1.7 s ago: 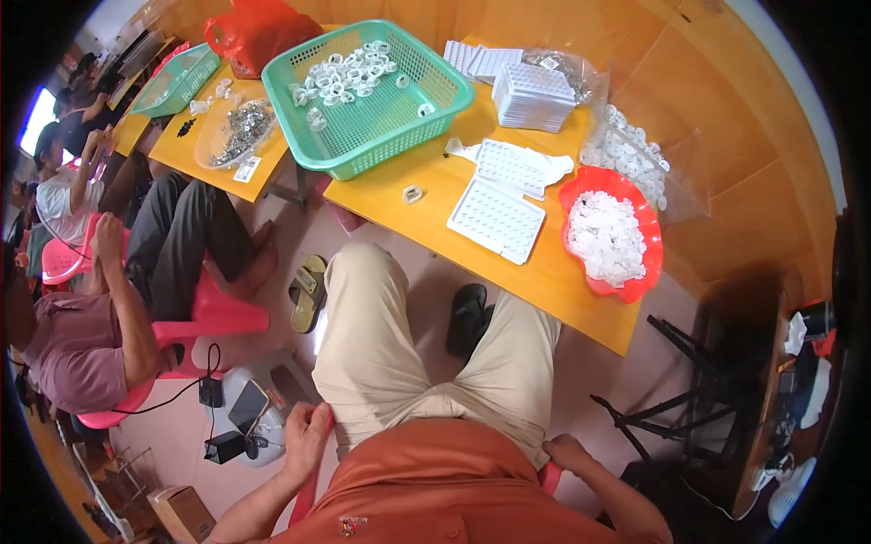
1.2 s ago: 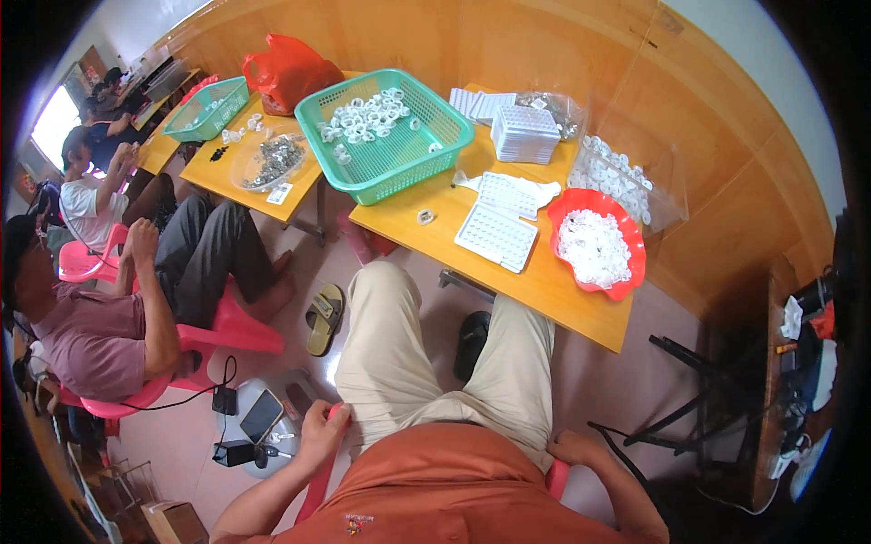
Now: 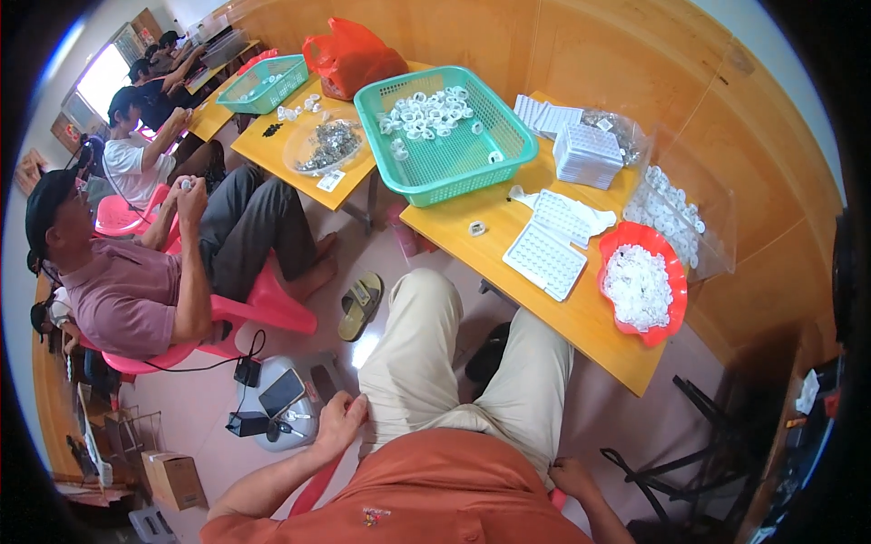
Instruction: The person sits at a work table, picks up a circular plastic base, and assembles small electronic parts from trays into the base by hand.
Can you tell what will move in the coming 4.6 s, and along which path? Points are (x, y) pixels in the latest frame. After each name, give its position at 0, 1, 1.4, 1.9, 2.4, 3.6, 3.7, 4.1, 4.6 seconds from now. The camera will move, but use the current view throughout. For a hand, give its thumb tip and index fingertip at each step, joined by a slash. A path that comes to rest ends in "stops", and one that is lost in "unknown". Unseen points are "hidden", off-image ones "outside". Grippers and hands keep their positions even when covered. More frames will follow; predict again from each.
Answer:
round white plastic base: (478, 228) (478, 228) (478, 228) (478, 228) (478, 228) (479, 252) (480, 255) (480, 266) (482, 275)
left hand: (362, 399)/(355, 407) (352, 396)/(347, 410) (359, 401)/(351, 408) (405, 295)/(399, 282) (471, 233)/(465, 216) (476, 253)/(477, 241) (477, 256)/(478, 244) (478, 270)/(480, 257) (480, 282)/(483, 266)

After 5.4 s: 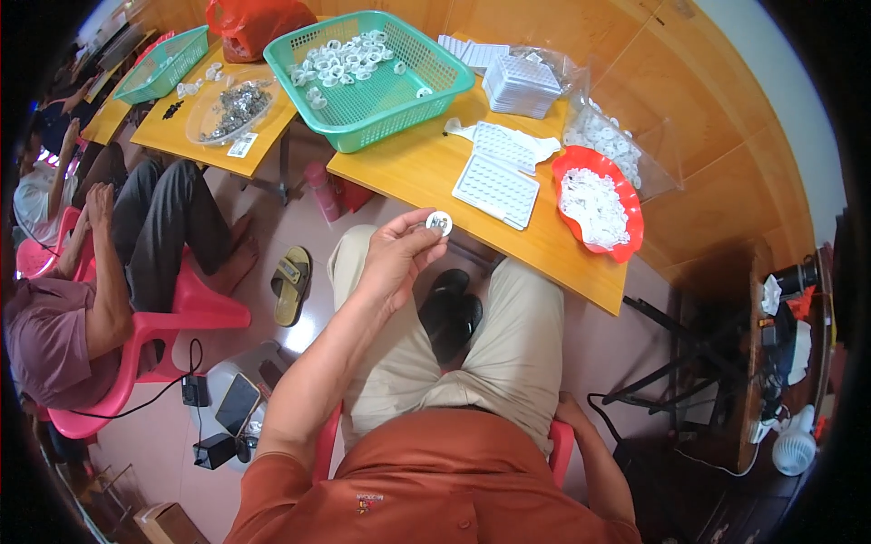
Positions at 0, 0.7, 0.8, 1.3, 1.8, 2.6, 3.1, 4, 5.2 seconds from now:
round white plastic base: (438, 224) (442, 242) (443, 246) (453, 256) (456, 258) (450, 261) (452, 260) (449, 265) (442, 244)
left hand: (437, 230)/(433, 213) (439, 248)/(439, 225) (440, 252)/(440, 228) (452, 260)/(451, 237) (455, 263)/(453, 240) (449, 269)/(450, 248) (448, 267)/(452, 248) (446, 269)/(449, 250) (444, 249)/(442, 232)
right hand: (541, 399)/(542, 399) (544, 391)/(545, 392) (545, 390)/(543, 392) (546, 392)/(542, 393) (548, 397)/(544, 396) (545, 403)/(545, 397) (543, 405)/(545, 396) (543, 404)/(545, 397) (642, 362)/(644, 360)

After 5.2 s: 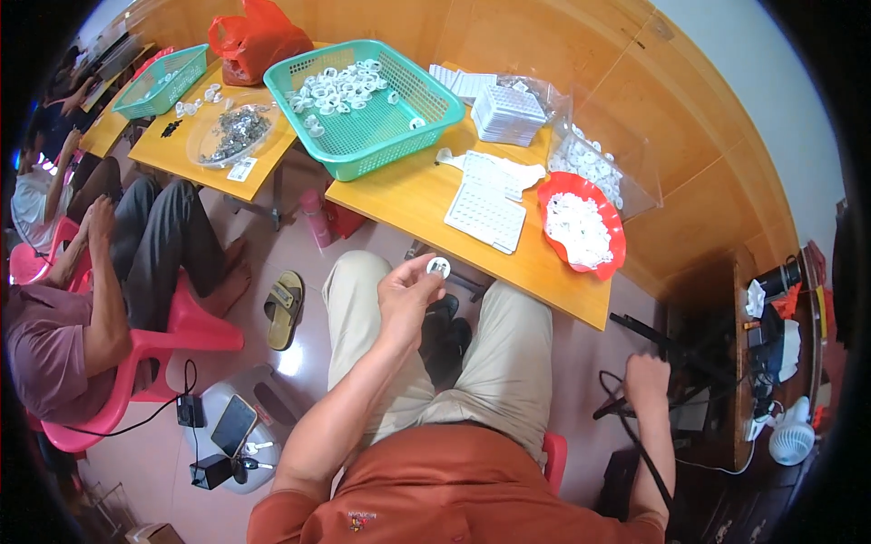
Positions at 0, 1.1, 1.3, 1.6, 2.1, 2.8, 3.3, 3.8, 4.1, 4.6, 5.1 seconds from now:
round white plastic base: (438, 268) (434, 274) (430, 249) (431, 214) (429, 211) (433, 206) (431, 205) (432, 207) (446, 198) hidden hidden
white dimpled tray lid: (485, 218) (485, 218) (485, 218) (485, 218) (485, 218) (476, 214) (479, 228) (482, 269) (483, 274) (480, 281) (484, 284)
left hand: (441, 273)/(438, 256) (434, 278)/(432, 266) (430, 251)/(427, 242) (430, 217)/(427, 207) (431, 212)/(426, 203) (433, 206)/(425, 198) (432, 205)/(425, 198) (433, 209)/(428, 202) (445, 203)/(440, 193) (456, 209)/(457, 196) (457, 207)/(459, 198)
right hand: (631, 373)/(632, 371) (521, 132)/(504, 86) (520, 131)/(505, 86) (517, 133)/(506, 89) (487, 198)/(487, 164) (485, 244)/(484, 190) (503, 241)/(489, 216) (490, 292)/(484, 278) (489, 300)/(482, 286) (483, 308)/(480, 293) (490, 310)/(488, 299)

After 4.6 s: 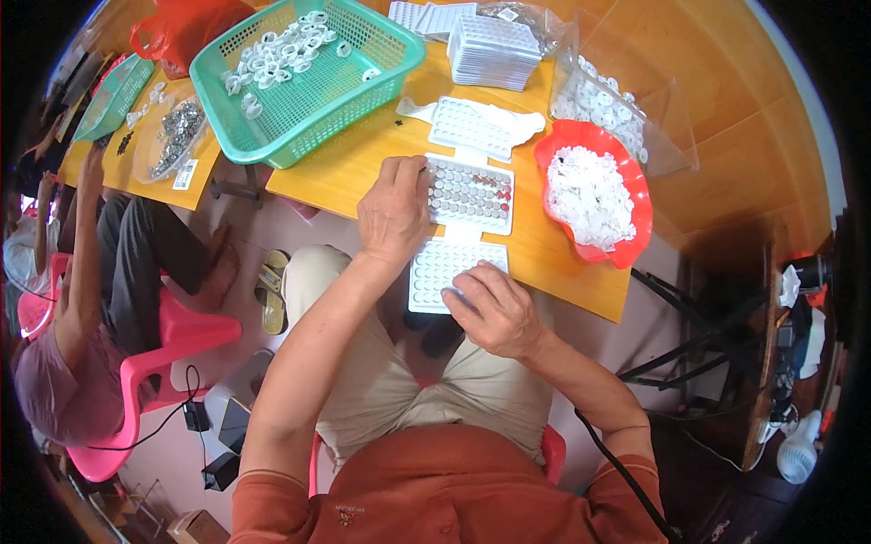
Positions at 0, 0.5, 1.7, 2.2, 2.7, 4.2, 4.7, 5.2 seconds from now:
round white plastic base: hidden hidden hidden hidden hidden (429, 159) (386, 208) (386, 230)
white dimpled tray lid: (457, 276) (464, 279) (470, 274) (475, 282) (504, 320) (494, 34) stops
left hand: (424, 180)/(422, 164) (425, 178)/(425, 166) (482, 167)/(485, 154) (476, 170)/(479, 160) (483, 162)/(478, 154) (430, 160)/(427, 149) (379, 205)/(383, 194) (381, 228)/(384, 218)
right hand: (462, 309)/(457, 293) (472, 311)/(468, 300) (475, 309)/(469, 299) (488, 315)/(483, 306) (517, 351)/(515, 342) (498, 28)/(501, 23) (463, 205)/(460, 198) (445, 200)/(438, 197)

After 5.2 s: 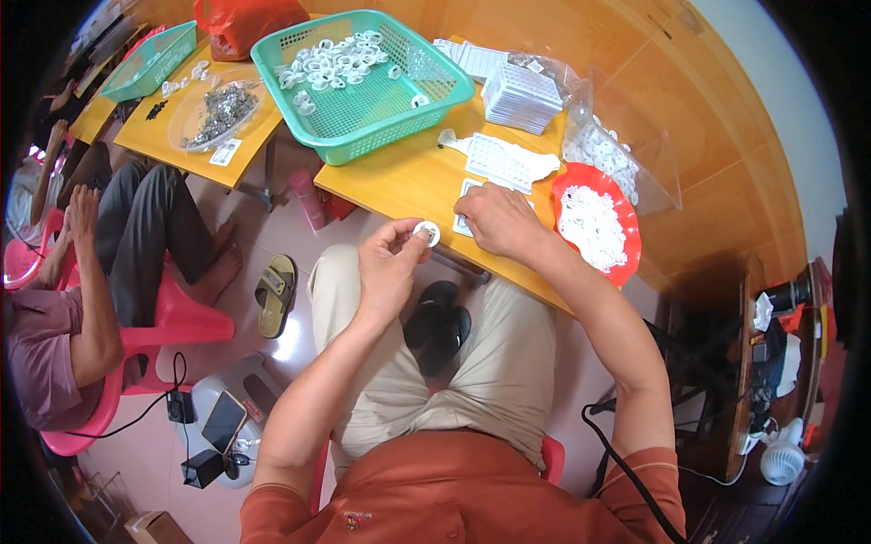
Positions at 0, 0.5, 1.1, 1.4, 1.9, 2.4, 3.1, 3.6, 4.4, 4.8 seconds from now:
round white plastic base: (426, 234) (430, 236) (442, 241) (456, 256) (467, 280) (475, 290) (474, 302) (478, 312) (472, 313) (468, 310)
small silver button cells: hidden hidden (499, 223) (505, 249) (505, 279) (503, 292) (500, 304) (491, 314) (480, 317) (472, 317)
left hand: (423, 231)/(424, 223) (426, 234)/(427, 226) (439, 241)/(438, 225) (452, 258)/(452, 237) (465, 286)/(466, 263) (469, 294)/(467, 274) (471, 307)/(472, 290) (480, 316)/(481, 299) (471, 317)/(471, 301) (467, 315)/(467, 297)
right hand: (474, 217)/(467, 214) (478, 217)/(466, 214) (507, 231)/(504, 226) (511, 253)/(507, 247) (508, 284)/(502, 271) (508, 297)/(503, 283) (505, 307)/(501, 292) (498, 315)/(494, 301) (489, 323)/(490, 311) (486, 326)/(481, 315)

